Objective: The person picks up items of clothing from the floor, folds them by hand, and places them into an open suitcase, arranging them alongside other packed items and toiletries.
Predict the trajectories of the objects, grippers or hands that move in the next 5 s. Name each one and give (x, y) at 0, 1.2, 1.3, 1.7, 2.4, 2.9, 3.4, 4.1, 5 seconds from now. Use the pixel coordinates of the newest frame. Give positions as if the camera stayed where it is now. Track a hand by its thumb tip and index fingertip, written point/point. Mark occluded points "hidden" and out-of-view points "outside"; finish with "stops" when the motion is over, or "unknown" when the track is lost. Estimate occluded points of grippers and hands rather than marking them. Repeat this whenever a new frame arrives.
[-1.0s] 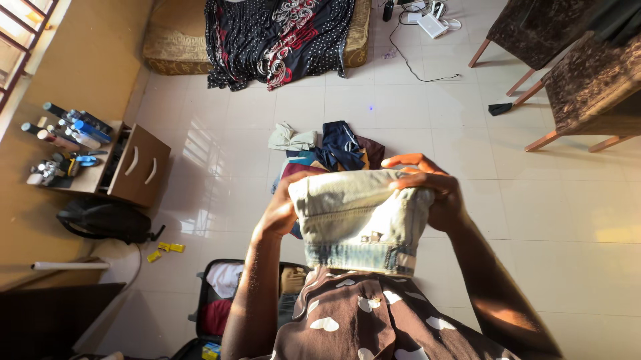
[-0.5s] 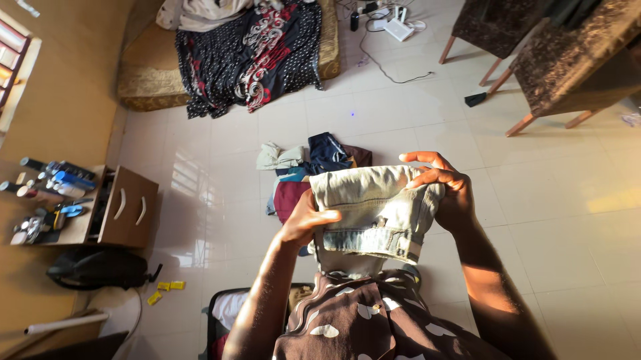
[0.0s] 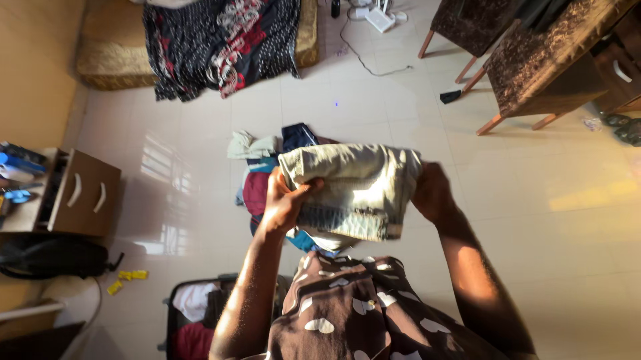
pale khaki denim trousers: (351, 190) (383, 160) (368, 155) (328, 158) (324, 189) (342, 195) (375, 183) (368, 149) (269, 157)
left hand: (320, 185)/(319, 167) (356, 198)/(344, 173) (345, 189)/(332, 166) (298, 169)/(296, 152) (275, 176)/(278, 165) (284, 211)/(293, 177) (329, 185)/(327, 157) (323, 177)/(321, 159) (235, 168)/(242, 155)
right hand: (421, 160)/(399, 162) (432, 158)/(419, 120) (413, 149)/(400, 125) (409, 148)/(362, 143) (369, 188)/(368, 156) (380, 166)/(382, 169) (408, 136)/(395, 128) (413, 140)/(401, 123) (306, 185)/(307, 160)

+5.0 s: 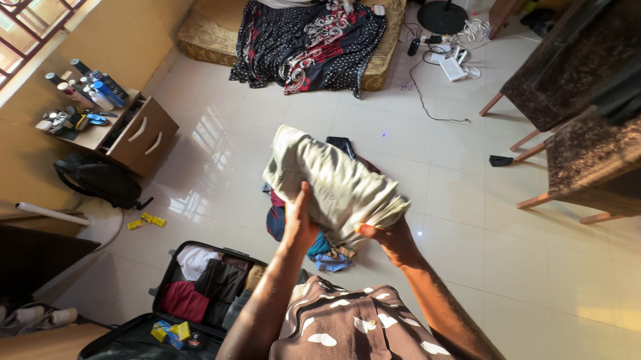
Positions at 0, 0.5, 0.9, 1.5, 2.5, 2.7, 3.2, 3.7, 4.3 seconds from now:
pale khaki denim trousers: (335, 186) (296, 194) (303, 204) (331, 195) (278, 256) (258, 282) (194, 355) (161, 355) outside
left hand: (303, 188)/(309, 174) (285, 208)/(278, 180) (295, 216)/(288, 186) (305, 190)/(299, 185) (292, 303)/(261, 281) (262, 331)/(229, 315) outside outside outside
right hand: (362, 226)/(369, 201) (311, 222)/(319, 197) (314, 205)/(318, 191) (357, 209)/(347, 199) (289, 194)/(267, 212) (261, 213)/(241, 245) (206, 341)/(177, 320) (167, 326)/(145, 313) (119, 342)/(105, 328)

